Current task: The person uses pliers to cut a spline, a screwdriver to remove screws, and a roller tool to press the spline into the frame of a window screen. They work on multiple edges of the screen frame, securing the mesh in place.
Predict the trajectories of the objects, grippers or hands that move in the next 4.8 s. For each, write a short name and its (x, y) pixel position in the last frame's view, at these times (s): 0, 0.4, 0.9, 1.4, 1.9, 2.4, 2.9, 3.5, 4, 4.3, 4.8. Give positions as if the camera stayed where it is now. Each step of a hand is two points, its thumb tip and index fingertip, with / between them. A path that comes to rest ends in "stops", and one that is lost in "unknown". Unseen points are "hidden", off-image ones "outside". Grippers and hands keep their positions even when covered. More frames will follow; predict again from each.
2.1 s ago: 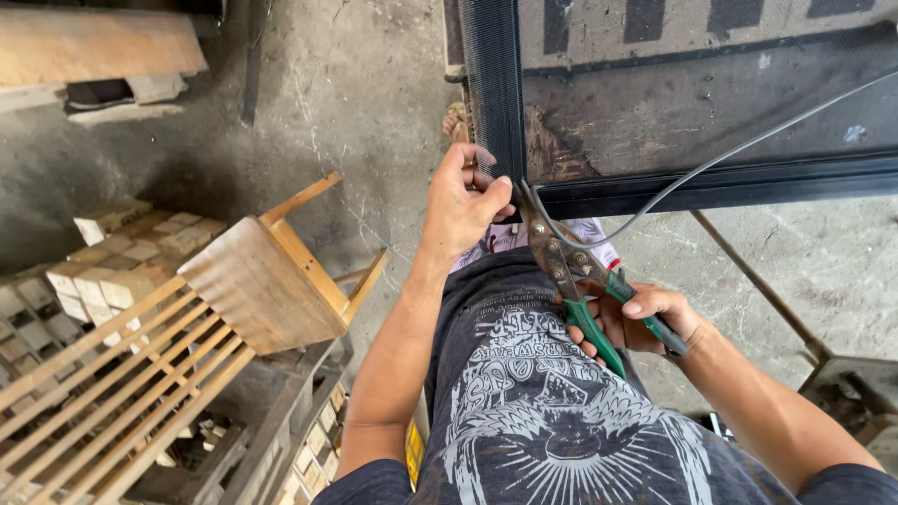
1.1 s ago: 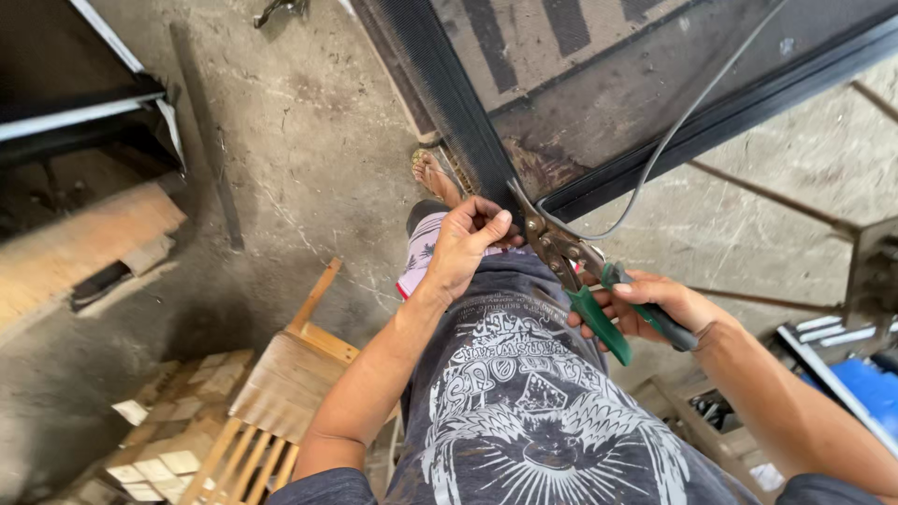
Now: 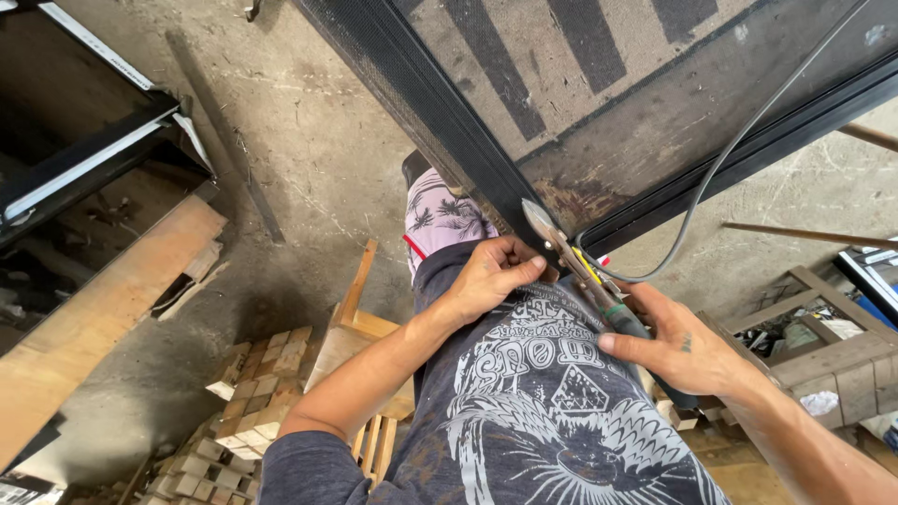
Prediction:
green-handled tin snips: (596, 288) (591, 286) (579, 276) (572, 261) (557, 246) (543, 230) (530, 221) (541, 240) (537, 251) (533, 239) (545, 244)
narrow strip of screen mesh: (516, 238) (513, 238) (504, 233) (504, 229) (495, 225) (489, 218) (488, 224) (434, 168) (446, 172) (449, 167) (458, 173)
left hand: (539, 267)/(540, 269) (541, 269)/(543, 273) (545, 272)/(548, 277) (549, 275)/(554, 283) (544, 274)/(547, 279) (548, 275)/(552, 276) (548, 295)/(548, 291) (426, 129)/(426, 134) (434, 144)/(441, 151) (434, 141)/(442, 148) (446, 151)/(452, 156)
right hand: (604, 343)/(604, 293) (598, 349)/(596, 280) (591, 338)/(591, 281) (582, 325)/(583, 275) (566, 315)/(570, 260) (548, 294)/(547, 237) (530, 273)/(540, 233) (543, 286)/(543, 239) (537, 298)/(552, 252) (538, 287)/(534, 242) (543, 303)/(548, 236)

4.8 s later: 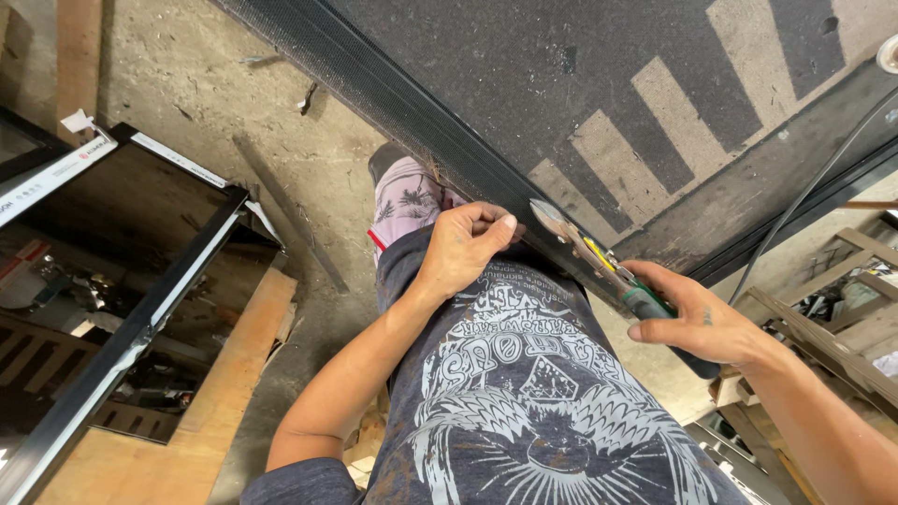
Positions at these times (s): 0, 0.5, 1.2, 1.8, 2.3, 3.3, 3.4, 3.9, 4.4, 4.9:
green-handled tin snips: (617, 278) (612, 280) (611, 283) (622, 292) (609, 287) (587, 272) (581, 267) (569, 256) (557, 239) (548, 229)
left hand: (510, 221)/(513, 221) (506, 218)/(507, 219) (511, 223)/(511, 223) (512, 222)/(511, 224) (516, 225)/(514, 225) (515, 232)/(516, 233) (517, 232)/(516, 235) (519, 235)/(520, 237) (522, 238)/(525, 238) (529, 246)/(530, 247)
right hand: (632, 335)/(617, 267) (632, 346)/(624, 267) (644, 353)/(612, 272) (658, 371)/(638, 284) (643, 357)/(617, 277) (595, 336)/(593, 265) (594, 333)/(590, 266) (579, 320)/(581, 258) (561, 297)/(561, 233) (559, 286)/(556, 224)

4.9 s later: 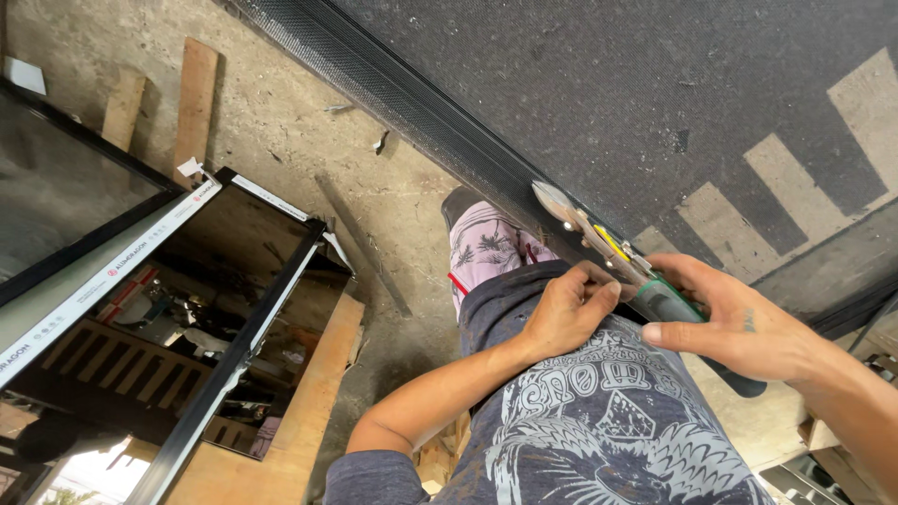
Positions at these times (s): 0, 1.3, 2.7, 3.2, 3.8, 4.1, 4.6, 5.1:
green-handled tin snips: (636, 276) (597, 231) (528, 232) (516, 220) (519, 214) (500, 194) (500, 189) (502, 208)
narrow strip of screen mesh: (596, 275) (583, 262) (421, 165) (419, 157) (427, 161) (431, 160) (437, 165) (438, 168)
left hand: (614, 289)/(614, 288) (625, 307)/(619, 302) (404, 138)/(416, 141) (406, 138)/(418, 141) (413, 138)/(427, 145) (416, 140)/(428, 147) (425, 150)/(438, 156) (428, 155)/(439, 161)
right hand: (649, 337)/(644, 269) (606, 286)/(598, 238) (555, 298)/(567, 261) (547, 298)/(534, 267) (533, 276)/(544, 256) (524, 265)/(517, 236) (513, 257)/(514, 236) (515, 271)/(538, 248)

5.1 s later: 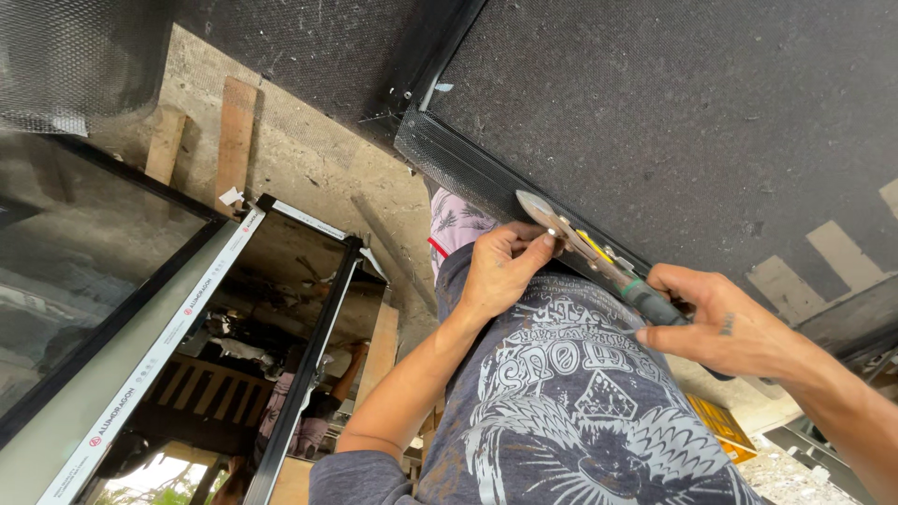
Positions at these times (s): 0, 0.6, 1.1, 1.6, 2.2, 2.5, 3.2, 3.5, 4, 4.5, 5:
green-handled tin snips: (617, 276) (611, 269) (593, 256) (571, 240) (553, 225) (548, 214) (539, 209) (531, 199) (493, 247) (465, 249) (467, 243)
narrow strip of screen mesh: (557, 248) (560, 251) (554, 249) (541, 240) (540, 237) (543, 235) (533, 225) (506, 224) (445, 277) (424, 271) (416, 270)
left hand: (550, 240)/(554, 239) (552, 242)/(556, 240) (552, 241)/(558, 241) (551, 240)/(559, 238) (554, 242)/(561, 235) (555, 244)/(566, 240) (555, 244)/(559, 239) (532, 261)/(537, 256) (450, 320)/(458, 313) (417, 324)/(427, 323) (408, 309)/(416, 307)
right hand: (640, 338)/(658, 314) (641, 336)/(635, 311) (622, 324)/(633, 298) (605, 305)/(619, 285) (588, 294)/(594, 272) (589, 280)/(579, 255) (576, 249)/(558, 237) (563, 239)/(547, 227) (548, 302)/(507, 273) (492, 297)/(489, 291) (494, 289)/(485, 280)

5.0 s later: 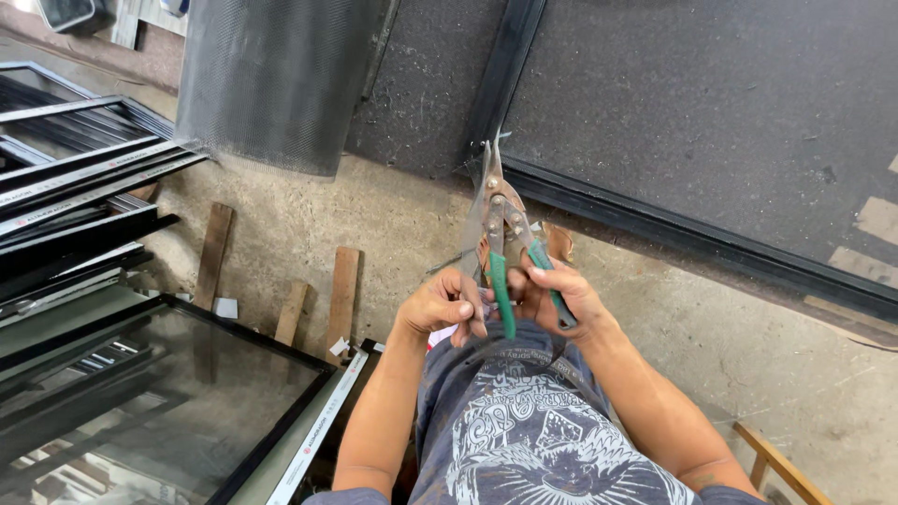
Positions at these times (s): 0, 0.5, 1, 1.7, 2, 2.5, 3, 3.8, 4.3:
green-handled tin snips: (509, 236) (505, 230) (512, 229) (507, 268) (602, 243) (663, 316) outside outside outside
narrow strip of screen mesh: (471, 274) (471, 266) (455, 262) (336, 344) hidden hidden hidden hidden hidden
gray rubber spline cord: (695, 0) (695, 0) (695, 0) (695, 0) (695, 0) (695, 0) (695, 0) (695, 0) outside
left hand: (466, 306)/(474, 310) (465, 305)/(473, 310) (451, 312)/(459, 314) (344, 333)/(349, 333) (295, 322)/(293, 322) (516, 306)/(520, 282) (877, 409)/(855, 330) outside outside
right hand: (536, 270)/(529, 269) (529, 281)/(524, 261) (524, 281)/(513, 259) (536, 338)/(521, 305) (610, 333)/(596, 278) (612, 397)/(618, 350) outside outside outside

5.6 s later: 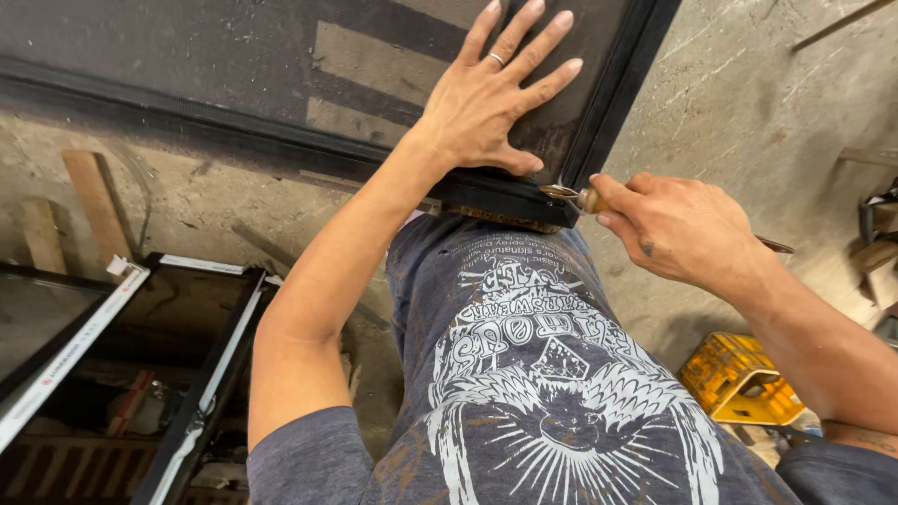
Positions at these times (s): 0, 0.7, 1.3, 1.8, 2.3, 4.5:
wooden-handled spline roller: (659, 219) (659, 192) (552, 191) (586, 196) (509, 187) (439, 157)
left hand: (531, 166)/(582, 55) (539, 166)/(583, 44) (533, 163)/(571, 41) (535, 152)/(576, 35) (382, 103)/outside (345, 88)/outside
right hand: (604, 217)/(597, 183) (600, 205)/(601, 174) (517, 200)/(519, 167) (543, 199)/(545, 165) (482, 191)/(472, 146) (437, 165)/(419, 124)

